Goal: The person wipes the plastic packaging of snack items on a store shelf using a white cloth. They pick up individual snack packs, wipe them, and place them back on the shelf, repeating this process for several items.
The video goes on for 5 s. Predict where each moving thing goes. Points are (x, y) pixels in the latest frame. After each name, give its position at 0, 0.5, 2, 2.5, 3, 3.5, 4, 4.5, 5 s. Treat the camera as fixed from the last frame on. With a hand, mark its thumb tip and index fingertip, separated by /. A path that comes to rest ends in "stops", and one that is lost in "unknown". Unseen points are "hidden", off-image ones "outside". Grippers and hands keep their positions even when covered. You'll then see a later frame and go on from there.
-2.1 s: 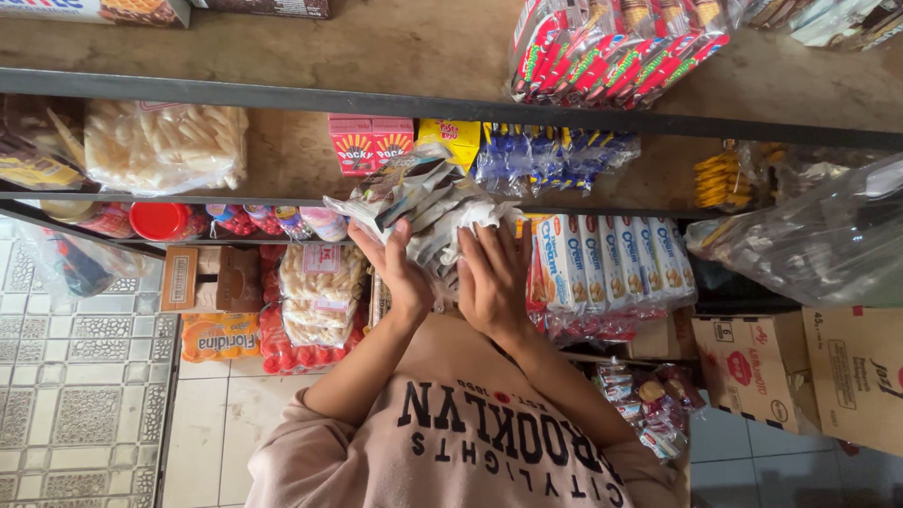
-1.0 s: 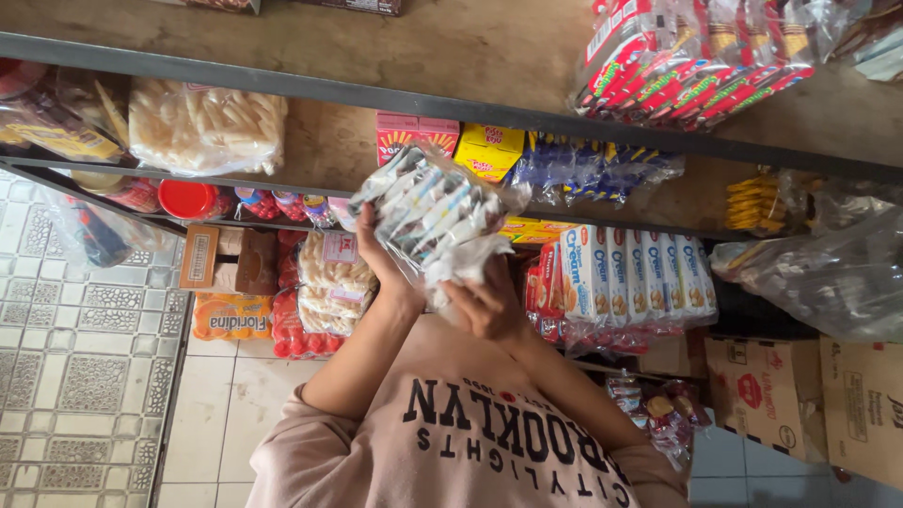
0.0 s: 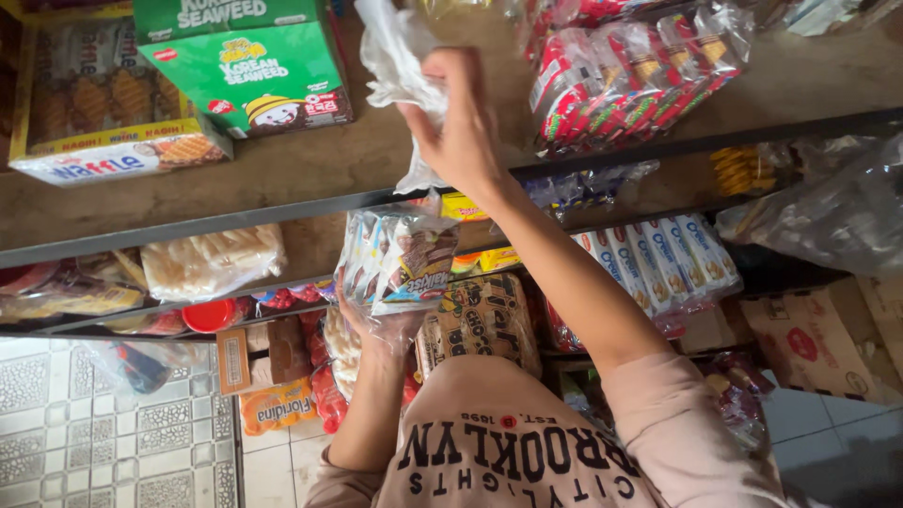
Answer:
white cloth: (402, 78) (390, 98) stops
silver-blue Malkist cracker multipack: (398, 260) (396, 285) (824, 229) outside outside outside hidden hidden hidden
left hand: (340, 270)/(373, 232) (350, 292)/(384, 256) (733, 225)/(765, 226) (895, 185)/(881, 154) (901, 71)/outside outside outside outside outside
right hand: (403, 103)/(428, 67) (446, 267)/(412, 253) (839, 287)/(892, 255) outside outside outside outside outside outside

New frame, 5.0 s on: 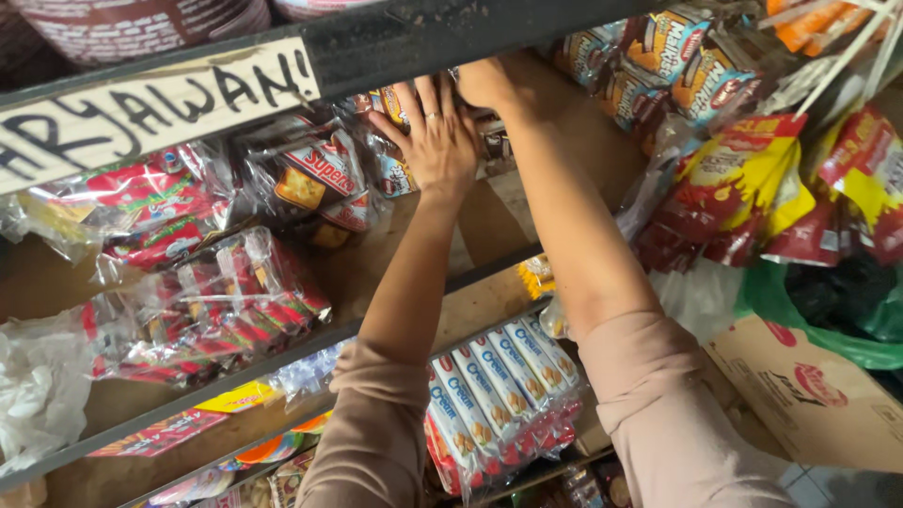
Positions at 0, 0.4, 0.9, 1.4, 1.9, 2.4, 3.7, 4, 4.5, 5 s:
left hand: (465, 115)/(437, 70) (469, 128)/(452, 84) (488, 243)/(469, 195) (491, 373)/(479, 325) (515, 501)/(507, 460) outside outside outside outside outside
right hand: (461, 67)/(449, 29) (481, 101)/(467, 87) (502, 201)/(487, 188) (501, 360)/(489, 331) outside/(509, 470) outside outside outside outside outside

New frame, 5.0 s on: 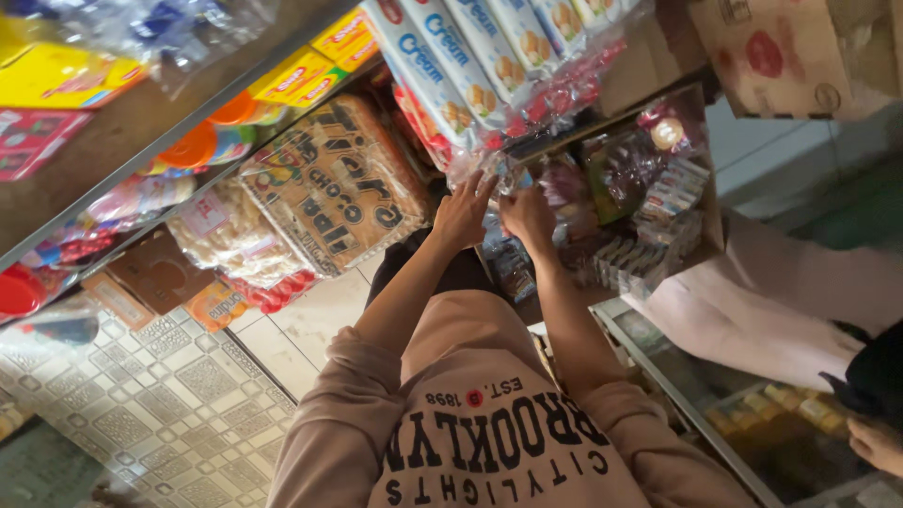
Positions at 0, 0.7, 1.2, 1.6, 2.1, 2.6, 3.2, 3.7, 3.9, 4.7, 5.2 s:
white cloth: outside outside outside outside outside outside outside (64, 124) outside (71, 47) (211, 87)
brown-blue Malkist cracker multipack: (501, 179) outside outside outside outside outside outside outside outside outside outside
left hand: (477, 228)/(493, 175) (378, 277)/(341, 212) (167, 320)/(59, 300) outside outside outside outside outside outside outside outside
right hand: (502, 196)/(505, 220) (365, 267)/(387, 272) outside outside outside outside outside (12, 318)/outside outside (62, 254)/outside (147, 230)/(80, 171)

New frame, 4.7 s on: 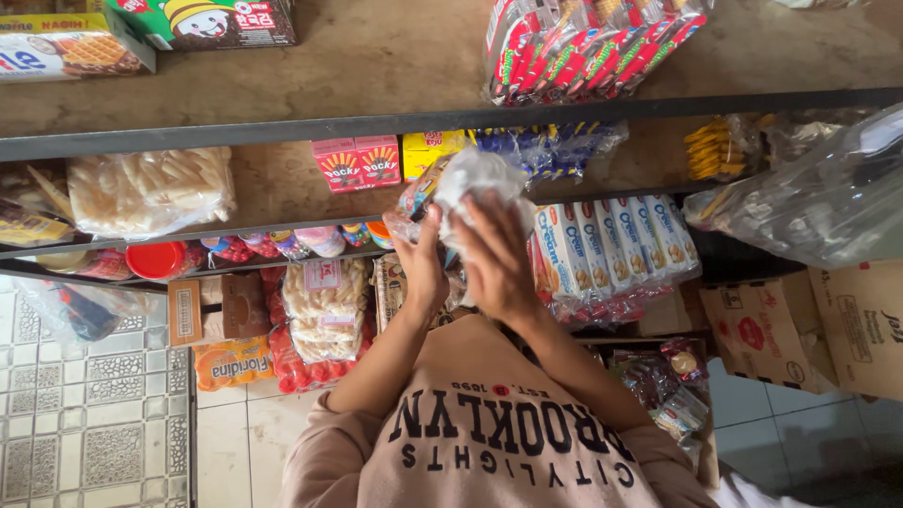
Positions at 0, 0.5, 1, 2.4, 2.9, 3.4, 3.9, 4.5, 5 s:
white cloth: (480, 183) (501, 225) (525, 215) (432, 239) (507, 233) (530, 252) (559, 256) (469, 235) (486, 240)
brown-blue Malkist cracker multipack: (426, 205) (437, 216) (461, 223) (476, 249) (459, 266) (472, 260) (457, 249) (444, 279) (446, 278)
left hand: (431, 210)/(418, 187) (384, 216)/(419, 192) (427, 218)/(436, 212) (403, 240)/(439, 230) (395, 233)/(447, 223) (426, 240)/(440, 215) (466, 280)/(424, 227) (472, 291)/(440, 243) (474, 290)/(438, 244)
right hand: (475, 250)/(461, 219) (486, 262)/(493, 224) (488, 249)/(507, 207) (439, 291)/(430, 253) (519, 267)/(519, 243) (509, 272)/(517, 245) (559, 268)/(560, 263) (474, 265)/(469, 230) (486, 272)/(489, 236)

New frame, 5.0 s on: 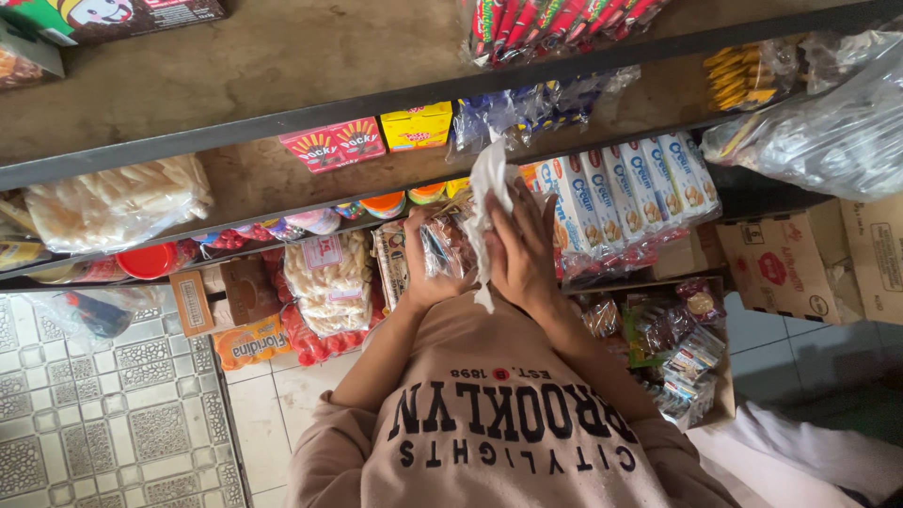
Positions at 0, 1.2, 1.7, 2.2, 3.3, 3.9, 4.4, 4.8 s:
white cloth: (488, 198) (440, 223) (487, 189) (444, 205) (456, 250) (482, 194) (446, 200) (427, 198)
brown-blue Malkist cracker multipack: (449, 246) (477, 227) (454, 251) (478, 216) (425, 211) (430, 226) (425, 250) (440, 241)
left hand: (480, 254)/(435, 211) (485, 265)/(447, 213) (483, 261)/(437, 217) (464, 260)/(427, 215) (375, 213)/(414, 187) (407, 217)/(433, 195) (425, 215)/(453, 190) (435, 230)/(431, 209)
right hand: (491, 235)/(491, 196) (453, 248)/(451, 216) (498, 228)/(491, 198) (454, 261)/(443, 233) (464, 286)/(454, 269) (474, 252)/(466, 219) (464, 244)/(444, 224) (439, 243)/(422, 217)

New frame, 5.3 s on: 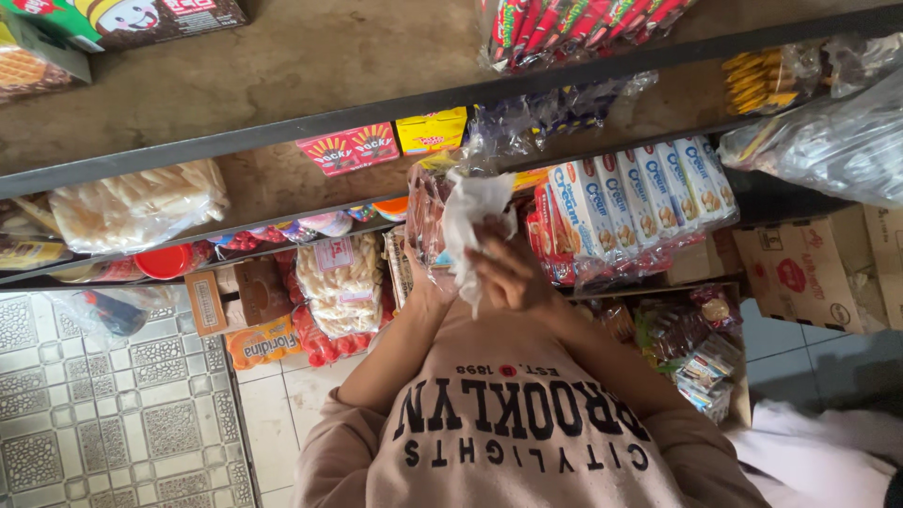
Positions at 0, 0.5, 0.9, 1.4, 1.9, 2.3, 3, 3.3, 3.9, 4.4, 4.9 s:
white cloth: (474, 214) (450, 192) (500, 219) (541, 194) (456, 253) (480, 144) (369, 223) (420, 119) (341, 154) outside outside
brown-blue Malkist cracker multipack: (430, 219) (451, 235) (446, 214) (479, 197) (452, 177) (446, 213) (366, 160) (388, 183) (366, 239) (357, 196) (361, 223)
left hand: (416, 211)/(454, 190) (421, 223)/(456, 203) (408, 211)/(444, 193) (427, 200)/(447, 179) (431, 205)/(422, 169) (447, 224)/(414, 183) (326, 188)/(340, 164) (368, 202)/(335, 158) (403, 271)/(313, 213) (380, 256)/(272, 195) (373, 254)/(328, 165)
right hand: (481, 265)/(469, 246) (464, 246)/(448, 223) (488, 263)/(492, 226) (502, 239)/(524, 178) (466, 282)/(462, 245) (474, 213)/(478, 165) (427, 240)/(400, 218) (481, 150)/(454, 105) (380, 153)/(347, 120) outside (396, 269)/(325, 165)

